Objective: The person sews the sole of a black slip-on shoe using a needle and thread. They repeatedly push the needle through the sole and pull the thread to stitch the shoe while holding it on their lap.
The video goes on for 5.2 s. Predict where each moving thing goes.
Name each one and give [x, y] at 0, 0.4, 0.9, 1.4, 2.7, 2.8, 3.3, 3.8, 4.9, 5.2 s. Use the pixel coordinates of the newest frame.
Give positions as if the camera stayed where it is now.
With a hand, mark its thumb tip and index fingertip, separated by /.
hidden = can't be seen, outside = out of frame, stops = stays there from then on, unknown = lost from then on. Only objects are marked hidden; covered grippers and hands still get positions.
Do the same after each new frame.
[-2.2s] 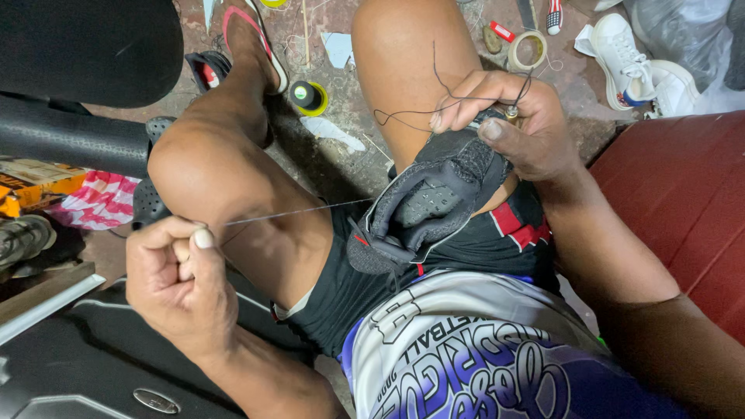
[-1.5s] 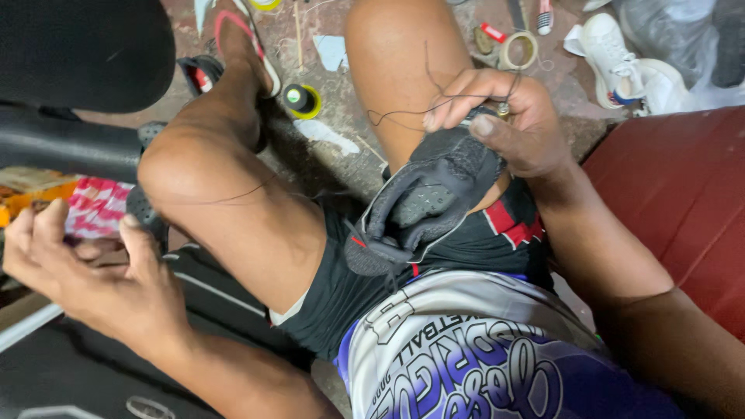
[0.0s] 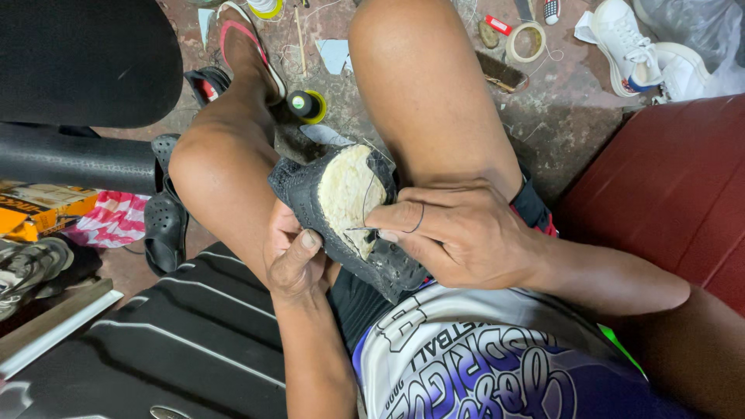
black shoe with loose sole: [340, 221] [345, 214] [358, 198] [362, 197] [378, 203] [382, 200] [381, 202] [377, 195] stops
sewing awl with brass collar: [368, 226] [373, 220] [397, 186] [420, 179] [439, 178] [446, 176] [431, 190] hidden hidden hidden
black sewing thread: [417, 219] [421, 213] [415, 189] [446, 164] [308, 218] [288, 232] hidden hidden [408, 110] [408, 110]
left hand: [312, 238]/[318, 175] [324, 235]/[323, 181] [359, 217]/[351, 189] [369, 217]/[359, 185] [278, 231]/[280, 233] [243, 253]/[258, 242] [357, 215]/[355, 229] [366, 209]/[370, 202] [353, 216]/[355, 213] [347, 214]/[353, 219]
right hand: [398, 236]/[371, 216] [403, 228]/[376, 210] [435, 214]/[401, 180] [444, 181]/[421, 176] [453, 186]/[442, 173] [462, 181]/[451, 173] [447, 190]/[438, 184] [463, 190]/[435, 182] [472, 195]/[443, 175] [426, 207]/[454, 178]

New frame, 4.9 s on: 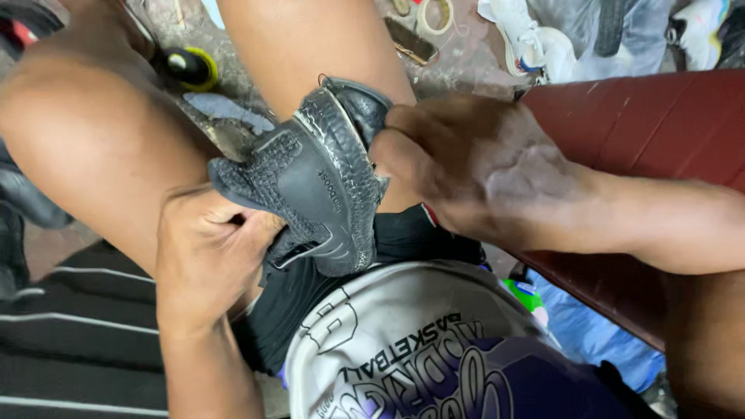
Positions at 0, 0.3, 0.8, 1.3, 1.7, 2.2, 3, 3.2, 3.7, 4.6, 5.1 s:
black shoe with loose sole: [312, 186] [309, 180] [319, 177] [326, 177] [318, 182] [309, 180] [324, 174] [318, 180] [314, 176] [354, 169] [364, 170]
sewing awl with brass collar: hidden hidden [404, 144] [405, 145] [406, 147] [407, 149] hidden hidden hidden [380, 153] [400, 134]
left hand: [280, 208]/[283, 205] [272, 206]/[281, 212] [286, 192]/[290, 205] [291, 193]/[288, 208] [290, 182]/[283, 209] [283, 181]/[286, 195] [296, 187]/[298, 192] [298, 185]/[305, 184] [257, 201]/[257, 198] [375, 167]/[362, 128] [361, 168]/[354, 151]
right hand: [427, 175]/[398, 154] [374, 192]/[406, 156] [377, 186]/[411, 129] [385, 182]/[418, 151] [373, 185]/[416, 147] [416, 169]/[415, 147] [389, 187]/[424, 152] [392, 188]/[439, 143] [438, 115]/[496, 94] [403, 157]/[423, 130] [414, 140]/[408, 127]

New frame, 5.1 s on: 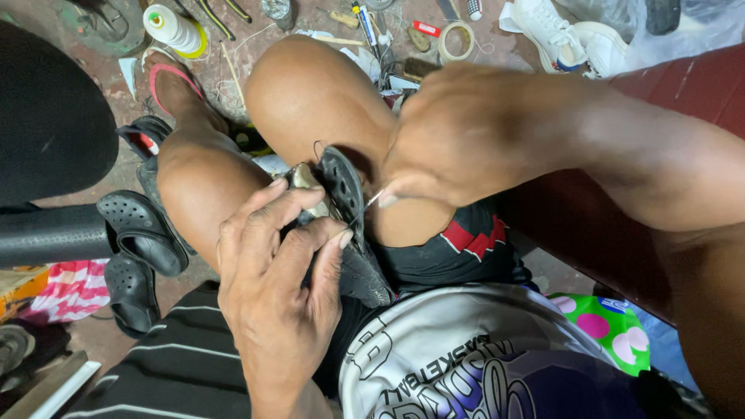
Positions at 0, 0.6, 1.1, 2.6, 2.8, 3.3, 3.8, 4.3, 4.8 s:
black shoe with loose sole: [343, 235] [341, 243] [335, 237] [335, 248] [324, 247] [324, 247] [321, 251] [322, 251] [334, 255]
sewing awl with brass collar: [377, 198] [367, 228] [366, 199] hidden hidden [374, 191] [352, 205] [374, 199] [377, 204]
black sewing thread: [318, 145] [318, 145] [318, 145] [318, 145] [318, 145] [318, 145] [314, 162] stops
left hand: [343, 233]/[331, 223] [330, 228]/[316, 221] [321, 235]/[306, 224] [320, 234]/[305, 223] [279, 230]/[278, 205] [253, 240]/[257, 209] [262, 240]/[266, 208] [279, 242]/[272, 217] [320, 245]/[298, 215]
right hand: [384, 204]/[390, 187] [389, 231]/[382, 227] [386, 207]/[392, 201] [346, 210]/[299, 183] [368, 191]/[359, 177] [355, 212]/[350, 194] [333, 248]/[337, 220] [336, 231]/[340, 220] [343, 229]/[336, 220]

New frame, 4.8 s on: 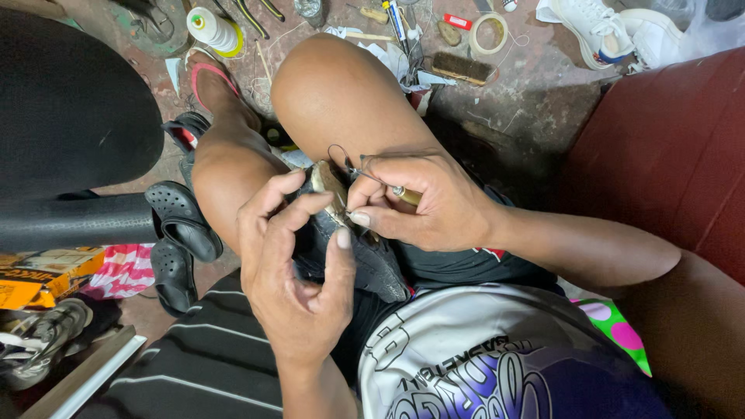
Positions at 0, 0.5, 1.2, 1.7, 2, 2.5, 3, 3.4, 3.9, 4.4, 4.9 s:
black shoe with loose sole: [355, 240] [351, 241] [351, 241] [342, 235] [334, 234] [340, 238] [344, 236] [343, 245] [318, 268] [323, 265] [313, 305]
sewing awl with brass collar: [398, 191] [395, 191] [390, 193] [364, 208] [393, 214] [525, 203] [474, 203] [441, 202] [407, 202] [378, 242] [349, 283]
black sewing thread: [338, 151] [327, 212] [343, 222] [324, 245] [334, 229] [409, 239] [412, 207] [395, 192] [308, 269] [301, 268] [290, 285]
left hand: [341, 229]/[320, 200] [329, 213]/[321, 205] [335, 232]/[334, 225] [272, 285]/[294, 280] [300, 261]/[297, 264] [295, 247]/[291, 245] [302, 238]/[282, 223] [300, 258]/[276, 242] [217, 319]/[191, 293] [217, 301]/[209, 278] [227, 300]/[229, 276]
right hand: [364, 216]/[357, 206] [359, 228]/[362, 210] [354, 215]/[360, 201] [351, 275]/[351, 211] [365, 245]/[376, 233] [467, 253]/[485, 246] [428, 183]/[430, 176] [386, 141]/[377, 126] [379, 257]/[374, 238] [378, 301]/[403, 282] [325, 293]/[318, 276]

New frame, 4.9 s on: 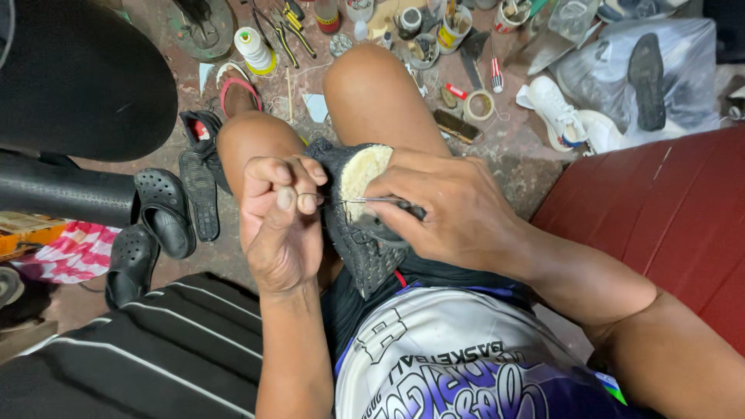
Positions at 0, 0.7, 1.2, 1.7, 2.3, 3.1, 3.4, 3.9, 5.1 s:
black shoe with loose sole: [359, 219] [363, 210] [364, 206] [362, 205] [364, 204] [361, 205] [358, 202] [366, 199] [351, 206]
sewing awl with brass collar: [396, 203] [401, 187] [392, 182] [391, 174] [408, 157] [418, 164] [473, 150] [572, 125] hidden
black sewing thread: [338, 203] [347, 184] [344, 179] [346, 183] [350, 183] [346, 183] [423, 136] [414, 142] [390, 126]
left hand: [285, 196]/[285, 183] [299, 188]/[301, 176] [304, 185]/[306, 174] [293, 188]/[296, 176] [291, 190]/[296, 179] [286, 196]/[292, 182] [286, 195]/[288, 176] [286, 192]/[286, 178] [294, 170]/[292, 156]
right hand: [371, 211]/[372, 191] [385, 186]/[388, 167] [371, 195]/[374, 177] [369, 187]/[375, 169] [378, 164]/[387, 147] [384, 172]/[396, 166] [559, 65]/[550, 68] [518, 173]/[521, 138] unknown

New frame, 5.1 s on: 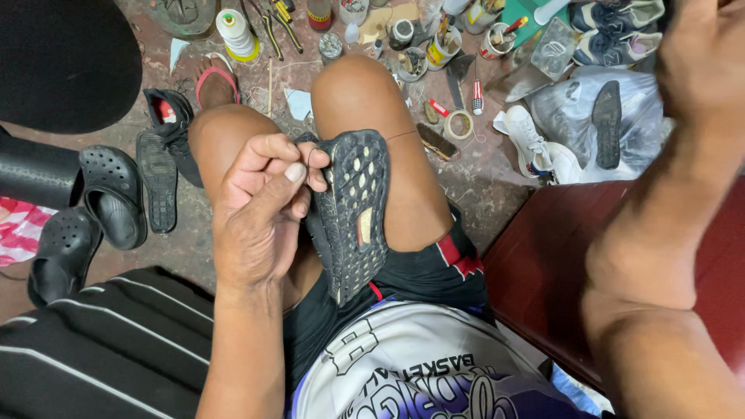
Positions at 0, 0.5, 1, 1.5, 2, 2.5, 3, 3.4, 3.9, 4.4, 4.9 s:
black shoe with loose sole: [349, 213] [346, 210] [367, 213] [362, 221] [366, 210] [362, 204] [353, 202] [354, 200] [359, 203] [365, 215] [372, 196]
sewing awl with brass collar: hidden [432, 143] [438, 114] [380, 164] [382, 178] [384, 191] [386, 205] [355, 206] [363, 164] [422, 170] [437, 166]
black sewing thread: [398, 136] [298, 163] [362, 170] [335, 191] [337, 161] [374, 110] [355, 106] [357, 108] [366, 103] [370, 112] [392, 101]
left hand: [294, 170]/[293, 154] [279, 182]/[276, 161] [334, 197]/[343, 159] [380, 232]/[344, 125] [387, 238]/[322, 115] [366, 236]/[303, 136] [320, 251]/[241, 169] [325, 250]/[264, 170] [316, 186]/[301, 163] [333, 223]/[332, 216] [308, 212]/[305, 214]

